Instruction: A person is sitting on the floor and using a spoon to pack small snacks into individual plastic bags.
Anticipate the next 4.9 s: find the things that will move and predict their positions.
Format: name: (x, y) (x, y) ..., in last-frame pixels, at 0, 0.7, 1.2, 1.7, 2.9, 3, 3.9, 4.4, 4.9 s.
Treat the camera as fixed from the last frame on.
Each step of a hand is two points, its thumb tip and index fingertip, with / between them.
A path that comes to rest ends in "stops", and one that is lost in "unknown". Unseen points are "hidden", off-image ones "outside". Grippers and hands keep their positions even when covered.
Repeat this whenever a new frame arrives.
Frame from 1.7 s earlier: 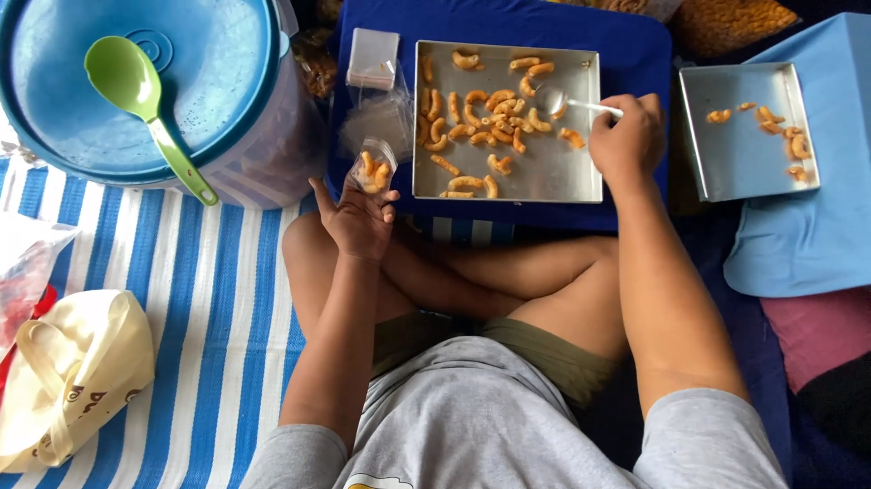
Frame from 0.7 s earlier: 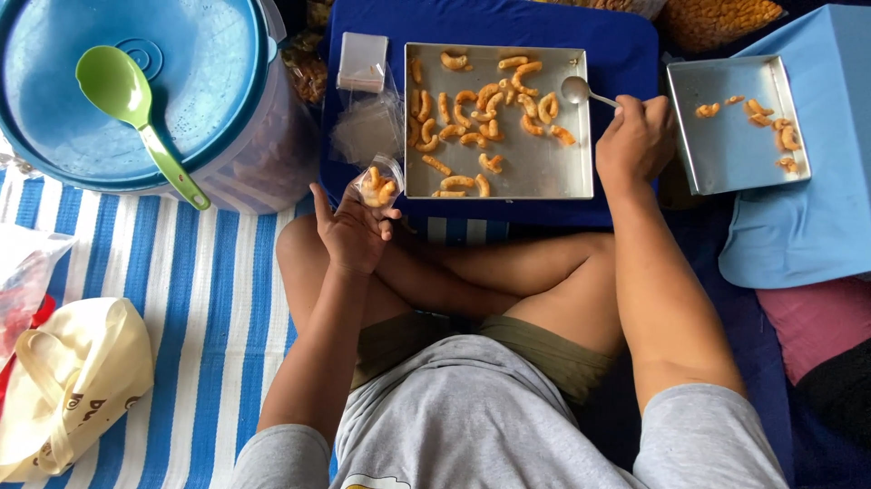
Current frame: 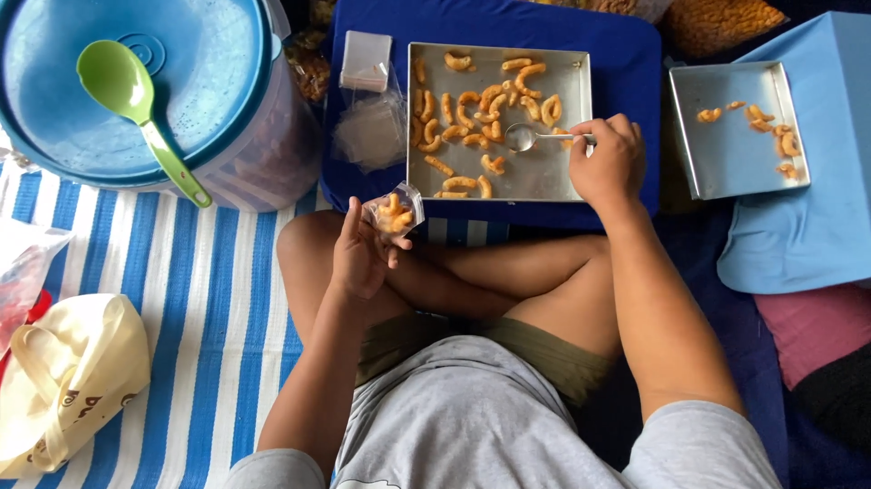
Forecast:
metal spoon: (543, 136) (515, 169) (496, 157) (524, 143) (526, 134) (527, 135) (516, 165) (509, 148) (484, 135)
small plastic bag of snacks: (395, 213) (405, 211) (400, 205) (431, 177) (471, 158) (471, 159) (468, 179) (462, 175) (474, 177)
left hand: (349, 200)/(390, 203) (357, 196)/(397, 202) (353, 194)/(394, 198) (391, 170)/(415, 166) (444, 162)/(461, 144) (448, 164)/(460, 145) (463, 168)/(467, 153) (450, 161)/(456, 158) (484, 170)/(475, 164)
right hand: (580, 143)/(576, 139) (548, 168)/(543, 165) (521, 161)/(516, 156) (556, 149)/(551, 143) (575, 141)/(555, 135) (575, 145)/(557, 138) (558, 173)/(546, 170) (550, 166)/(547, 153) (499, 176)/(504, 184)

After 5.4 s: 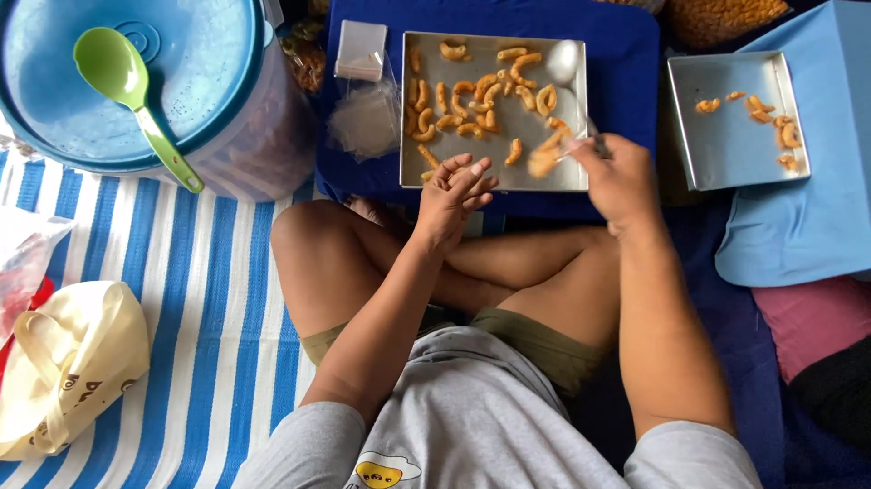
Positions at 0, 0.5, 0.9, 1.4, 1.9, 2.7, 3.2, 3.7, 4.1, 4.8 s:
metal spoon: (578, 98) (523, 136) (514, 135) (502, 130) (499, 145) (487, 168) (505, 139) stops
small plastic bag of snacks: (554, 151) (515, 183) (415, 150) (395, 150) (401, 151) (388, 156) (421, 155) (453, 161) stops
left hand: (476, 168)/(467, 161) (493, 180)/(510, 189) (397, 155)/(408, 147) (374, 155)/(385, 150) (381, 157)/(388, 150) (368, 162)/(377, 155) (398, 162)/(405, 149) (426, 167)/(440, 157) (423, 164)/(452, 155) (427, 161)/(456, 159)
right hand: (571, 140)/(574, 157) (527, 173)/(531, 190) (541, 149)/(550, 146) (527, 137)/(531, 135) (521, 153)/(523, 151) (514, 167)/(515, 165) (544, 147)/(544, 140) (536, 135)/(538, 130) (534, 128)/(534, 126) (540, 142)/(539, 140)

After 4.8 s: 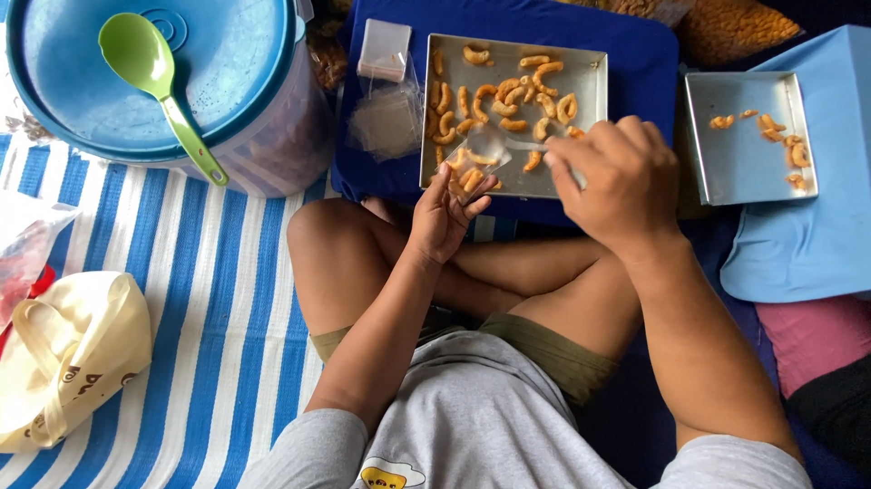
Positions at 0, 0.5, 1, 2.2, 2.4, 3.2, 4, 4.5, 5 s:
metal spoon: (517, 145) (584, 121) (673, 135) (801, 173) (753, 183) (647, 173) stops
small plastic bag of snacks: (471, 167) (507, 196) (618, 207) (736, 174) (749, 165) stops
left hand: (441, 164)/(470, 163) (472, 185)/(495, 187) (521, 221)/(536, 222) (476, 230)/(483, 229) (395, 149)/(394, 147) (381, 114)/(380, 117) (401, 140)/(390, 142) (389, 136)/(387, 129) (385, 142)/(392, 138)
right hand: (559, 151)/(559, 149) (542, 185)/(567, 204) (611, 204)/(621, 211) (752, 200)/(760, 203) (715, 209)/(733, 203) (638, 216)/(642, 226) stops

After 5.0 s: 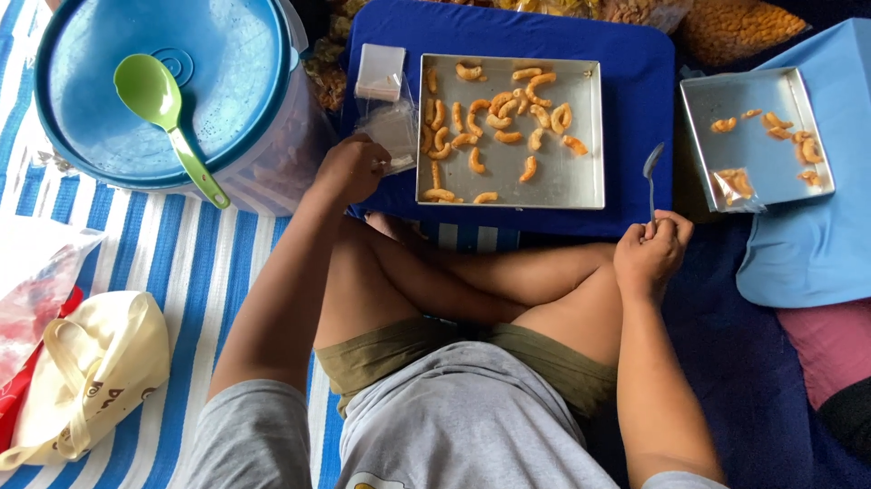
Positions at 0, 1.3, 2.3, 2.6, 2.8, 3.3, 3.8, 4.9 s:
metal spoon: (651, 186) (585, 134) (577, 109) (571, 112) (554, 118) (551, 125) (520, 141) (601, 109)
small empty clear plastic bag: (392, 143) (459, 159) (485, 188) (490, 187) (495, 196) (489, 214) (489, 222) (411, 205)
left hand: (381, 164)/(389, 160) (452, 145)/(443, 141) (490, 195)/(473, 148) (482, 192)/(469, 150) (491, 204)/(476, 156) (474, 200)/(478, 167) (482, 240)/(487, 199) (412, 220)/(394, 195)
right hand: (644, 235)/(647, 245) (520, 199)/(536, 217) (513, 184)/(556, 201) (514, 189)/(551, 205) (499, 194)/(539, 201) (506, 205)/(539, 206) (483, 219)/(527, 228) (629, 119)/(624, 117)

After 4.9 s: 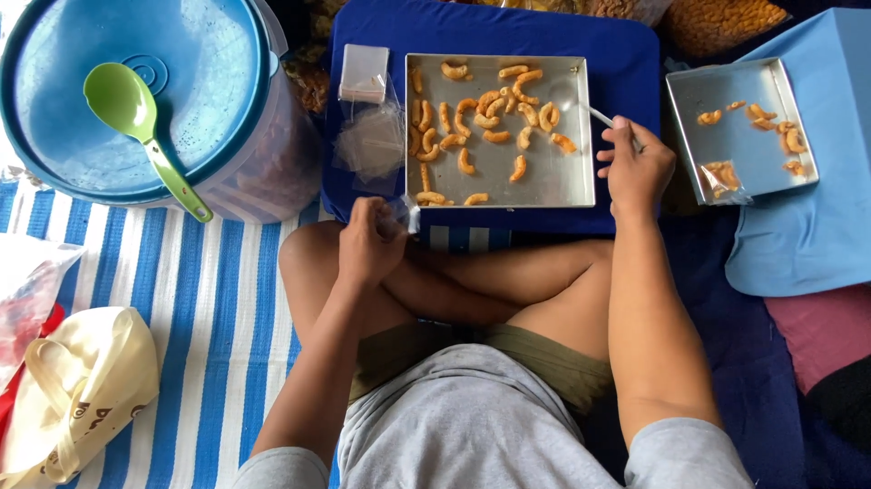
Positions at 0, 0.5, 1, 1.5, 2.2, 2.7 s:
metal spoon: (593, 113) (581, 128) (487, 120) (543, 106) (515, 174) (506, 149)
right hand: (622, 123)/(616, 120) (626, 132)/(612, 129) (528, 102)/(515, 111) (591, 100)/(575, 104) (565, 160)/(542, 171) (547, 155)/(533, 154)

